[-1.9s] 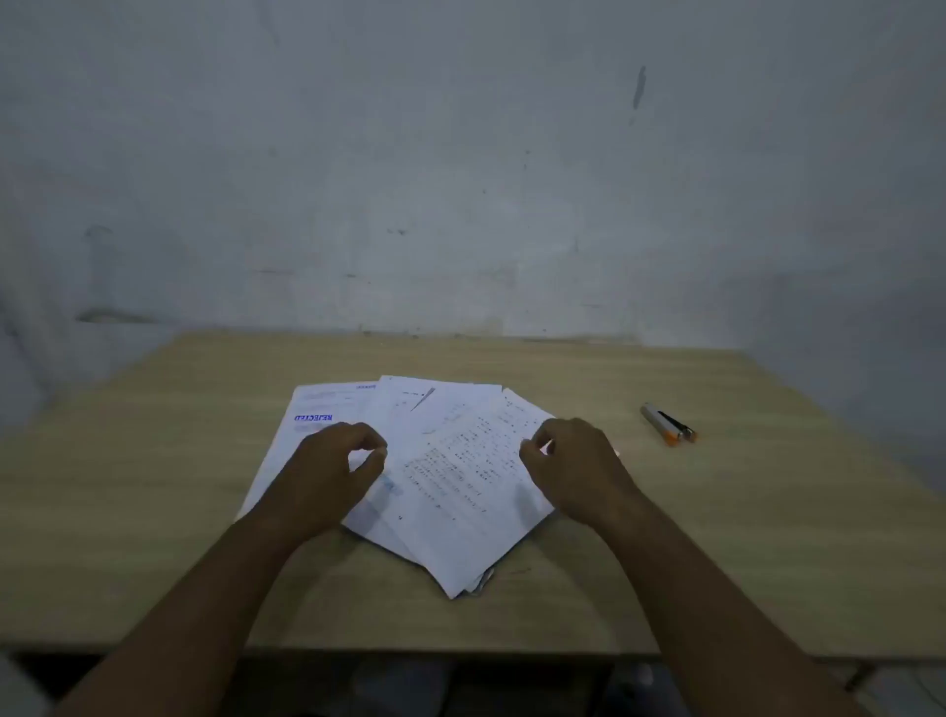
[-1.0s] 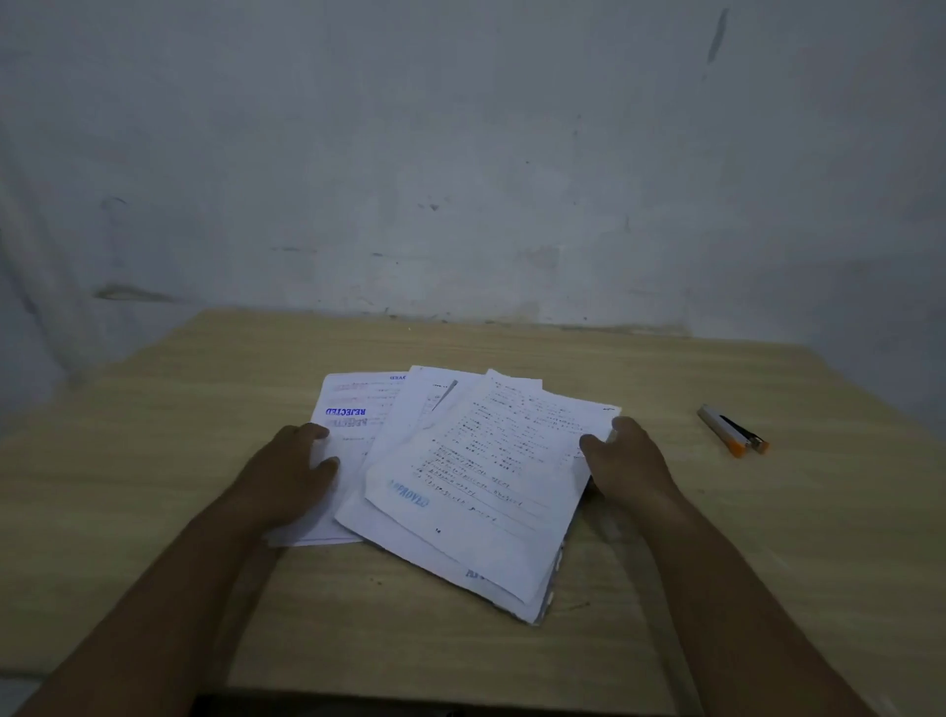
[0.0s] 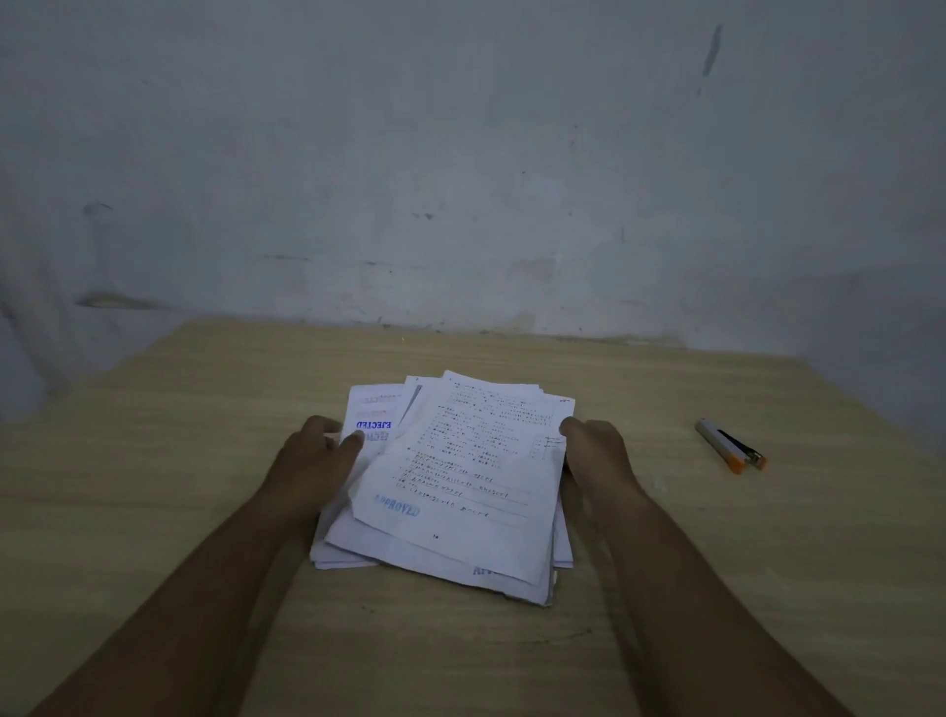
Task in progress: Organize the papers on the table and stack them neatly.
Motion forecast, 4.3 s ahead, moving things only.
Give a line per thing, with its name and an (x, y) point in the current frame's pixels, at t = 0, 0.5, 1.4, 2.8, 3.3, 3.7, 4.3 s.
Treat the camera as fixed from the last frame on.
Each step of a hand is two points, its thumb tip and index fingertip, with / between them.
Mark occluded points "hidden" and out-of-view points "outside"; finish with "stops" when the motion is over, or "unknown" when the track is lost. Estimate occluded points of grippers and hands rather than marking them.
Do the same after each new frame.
stack of white papers: (455, 476) (445, 469) (453, 465) (461, 474) (451, 475) (453, 455) (492, 383)
left hand: (361, 427)/(342, 421) (364, 415)/(357, 415) (352, 400)/(365, 416) (362, 398)/(364, 450) (397, 468)/(366, 476) (408, 467)/(372, 468) (435, 370)/(434, 343)
right hand: (563, 428)/(573, 427) (530, 402)/(547, 392) (553, 398)/(545, 387) (528, 421)/(525, 438) (492, 433)/(529, 411) (500, 436)/(495, 409) (550, 374)/(546, 331)

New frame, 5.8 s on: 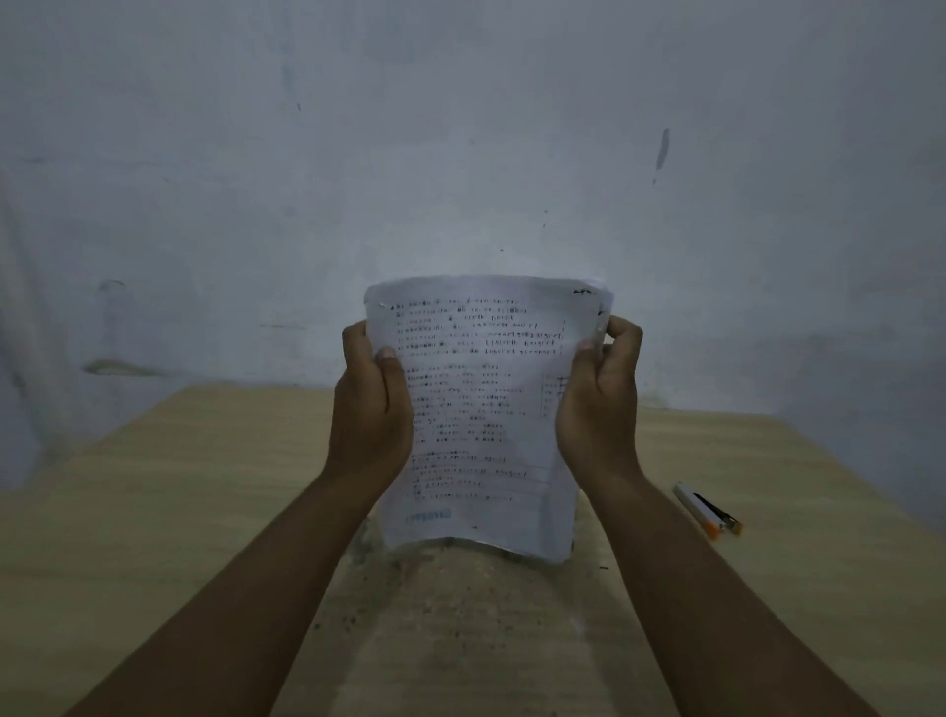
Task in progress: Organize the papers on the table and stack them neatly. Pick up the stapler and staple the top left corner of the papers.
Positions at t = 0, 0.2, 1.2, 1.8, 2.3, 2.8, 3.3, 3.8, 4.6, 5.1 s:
stack of white papers: (482, 414) (488, 431) (493, 428) (484, 423) (487, 425) (486, 424) (495, 430) (491, 432) stops
gray and orange stapler: (707, 512) (707, 512) (707, 512) (698, 501) (657, 502) (700, 407) (655, 370) (640, 358) (505, 345) (449, 306)
left hand: (389, 343)/(391, 335) (405, 404)/(408, 397) (408, 387)/(417, 397) (403, 385)/(410, 402) (404, 387)/(414, 403) (403, 383)/(413, 393) (402, 381)/(416, 394) (390, 351)/(405, 359) (423, 334)/(430, 334) (411, 333)/(426, 322)
right hand: (594, 331)/(585, 328) (588, 391)/(583, 387) (624, 449)/(614, 459) (693, 507)/(719, 508) (642, 492)/(657, 510) (676, 382)/(668, 402) (601, 364)/(643, 367) (593, 352)/(623, 348) (462, 357)/(508, 326) (412, 332)/(431, 273)

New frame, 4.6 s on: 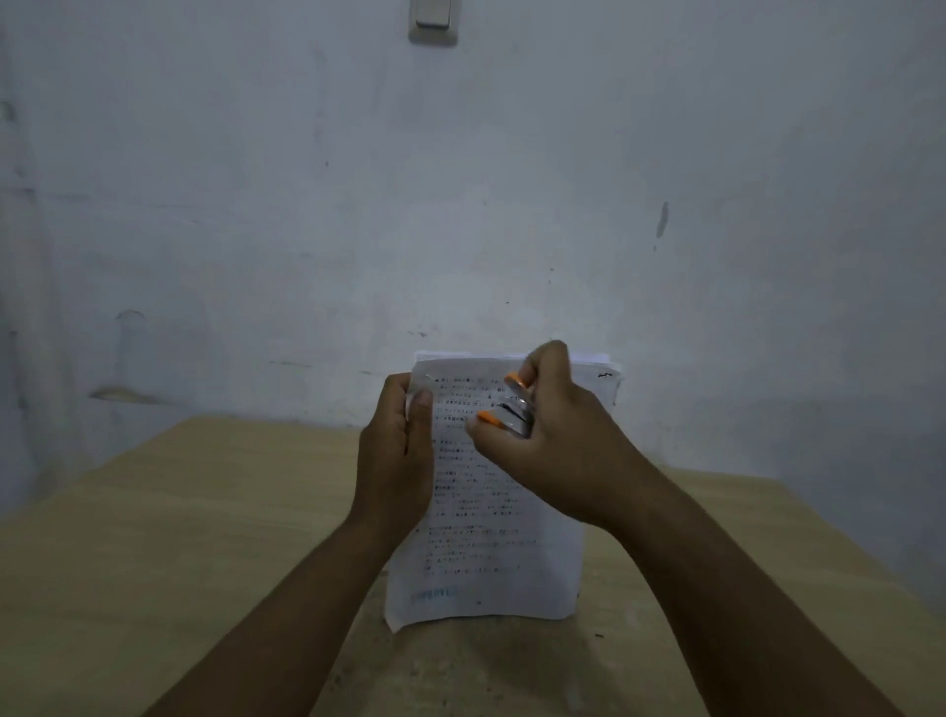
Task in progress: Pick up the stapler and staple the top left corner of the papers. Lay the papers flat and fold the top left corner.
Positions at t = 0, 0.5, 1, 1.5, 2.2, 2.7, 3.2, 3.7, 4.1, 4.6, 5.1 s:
stack of white papers: (491, 491) (492, 492) (494, 491) (491, 493) (502, 497) (503, 502) (500, 504) (495, 501) (507, 508) (508, 522) (509, 531)
gray and orange stapler: (510, 407) (456, 365) (437, 373) (423, 371) (422, 376) (432, 373) (444, 374) (489, 351) (554, 362) (683, 442) (639, 590)
left hand: (431, 388)/(437, 387) (420, 386)/(434, 375) (415, 381)/(427, 393) (412, 383)/(422, 393) (414, 390)/(429, 399) (416, 391)/(426, 403) (414, 391)/(423, 410) (410, 382)/(418, 409) (421, 384)/(430, 411) (416, 402)/(423, 428) (424, 405)/(429, 427)
right hand: (468, 414)/(514, 386) (422, 388)/(443, 331) (416, 403)/(451, 365) (416, 413)/(439, 378) (412, 412)/(429, 388) (420, 400)/(445, 384) (432, 411)/(442, 369) (457, 378)/(485, 352) (512, 377)/(531, 338) (647, 416)/(676, 464) (628, 576)/(650, 587)

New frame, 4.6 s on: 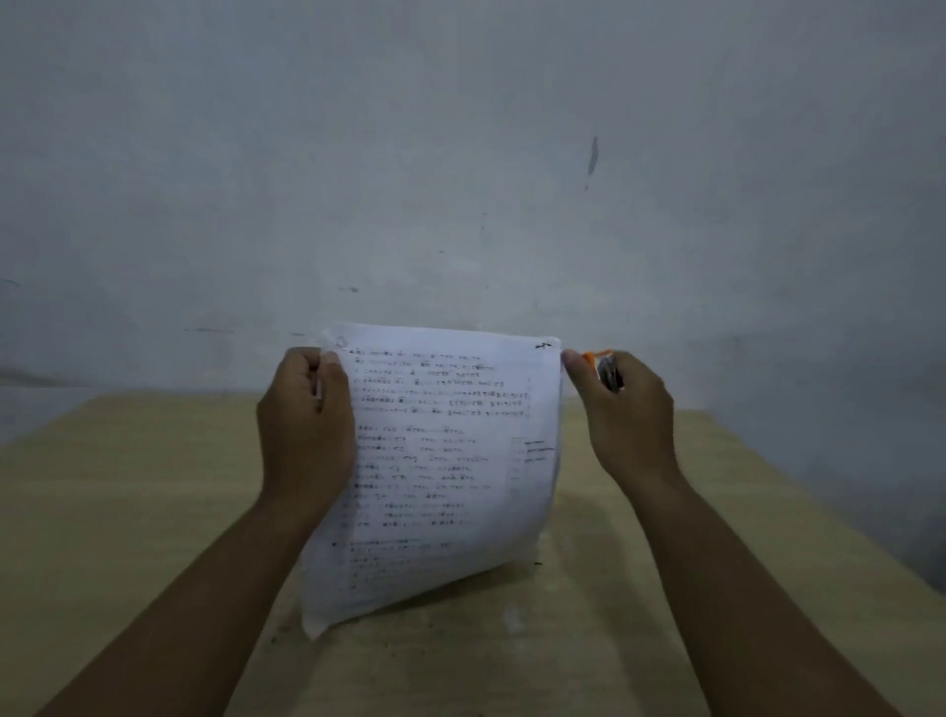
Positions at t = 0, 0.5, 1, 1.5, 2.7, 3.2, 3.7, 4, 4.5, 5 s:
stack of white papers: (436, 466) (438, 475) (434, 469) (437, 478) (415, 624) (417, 639) (429, 647) (426, 647) (438, 632) (444, 642)
gray and orange stapler: (605, 371) (578, 520) hidden hidden (588, 541) stops
left hand: (328, 350)/(339, 379) (336, 354)/(346, 378) (330, 356)/(341, 379) (315, 327)/(332, 351) (338, 499)/(356, 491) (373, 538)/(386, 482) (389, 544)/(400, 528) (388, 505)/(398, 490) (351, 487)/(368, 499) (345, 509)/(359, 525)
right hand: (571, 349)/(599, 394) (565, 507)/(585, 515) (553, 465)/(552, 486) (538, 409)/(518, 420) (353, 515)/(349, 494) (405, 496)/(386, 502) (420, 520)/(401, 509) (406, 504)/(379, 506) (385, 503)/(364, 492) (445, 509)/(434, 516)

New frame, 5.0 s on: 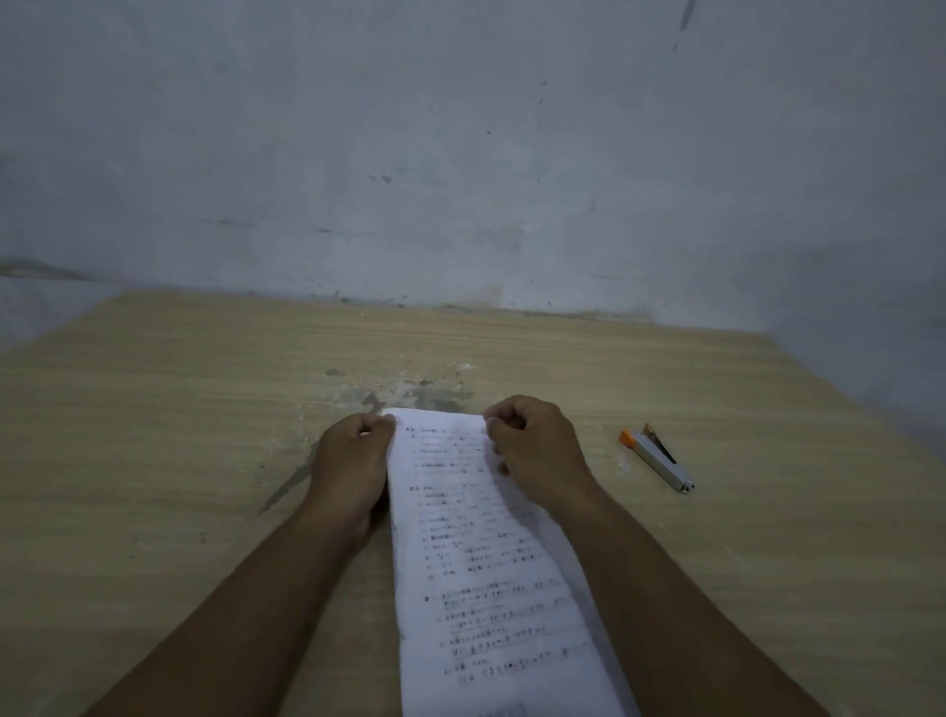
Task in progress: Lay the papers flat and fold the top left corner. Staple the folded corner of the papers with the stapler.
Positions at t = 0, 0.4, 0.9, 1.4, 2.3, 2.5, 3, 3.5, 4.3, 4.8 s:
stack of white papers: (495, 547) (500, 549) (501, 550) (506, 549) (499, 547) (502, 548) (506, 555) (521, 553) stops
gray and orange stapler: (658, 458) (643, 449) (625, 437) (490, 462) (436, 457) (431, 461) (419, 462) (409, 471) (415, 470) (420, 478)
left hand: (391, 413)/(405, 430) (389, 411)/(401, 427) (386, 416)/(396, 433) (391, 430)/(402, 432) (400, 428)/(398, 438) (398, 423)/(400, 438) (403, 423)/(400, 446) stops
right hand: (496, 419)/(484, 426) (627, 436)/(641, 409) (603, 404)/(616, 415) (507, 448)/(485, 467) (437, 424)/(429, 439) (430, 423)/(418, 419) (420, 424)/(410, 444) (417, 432)/(408, 430) (422, 430)/(410, 432) (416, 424)/(409, 427)

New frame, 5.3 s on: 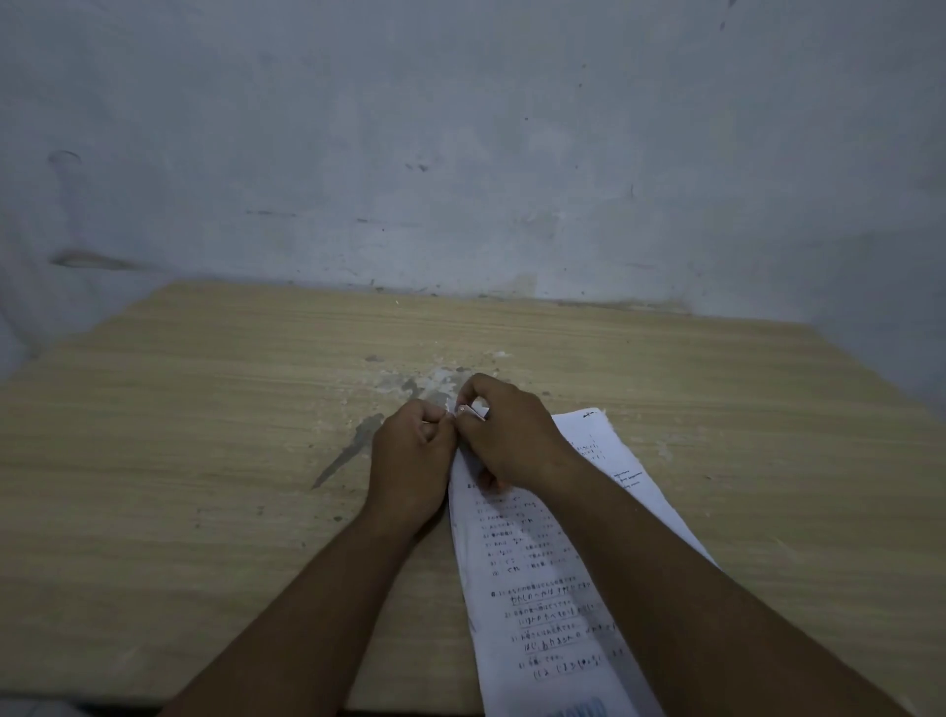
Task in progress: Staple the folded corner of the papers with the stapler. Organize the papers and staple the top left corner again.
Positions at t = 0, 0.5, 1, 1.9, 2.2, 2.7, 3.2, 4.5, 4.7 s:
stack of white papers: (562, 541) (562, 543) (563, 542) (552, 541) (549, 541) (551, 541) (553, 543) (489, 313) (479, 339)
gray and orange stapler: (476, 417) (501, 460) (580, 439) (753, 467) (753, 467) (735, 451) hidden (808, 461) (808, 461)
left hand: (447, 417)/(452, 430) (449, 414)/(449, 435) (448, 411)/(455, 428) (459, 409)/(460, 428) (458, 411)/(458, 424) (460, 411)/(461, 422) (457, 409)/(453, 419) (416, 256)/(406, 221) (412, 288)/(396, 243)
right hand: (464, 404)/(457, 409) (470, 406)/(477, 413) (551, 401)/(550, 412) (715, 447)/(718, 465) (711, 447)/(733, 473) (710, 413)/(714, 424) (714, 398)/(718, 409) (620, 267)/(586, 273) (586, 305)/(569, 294)

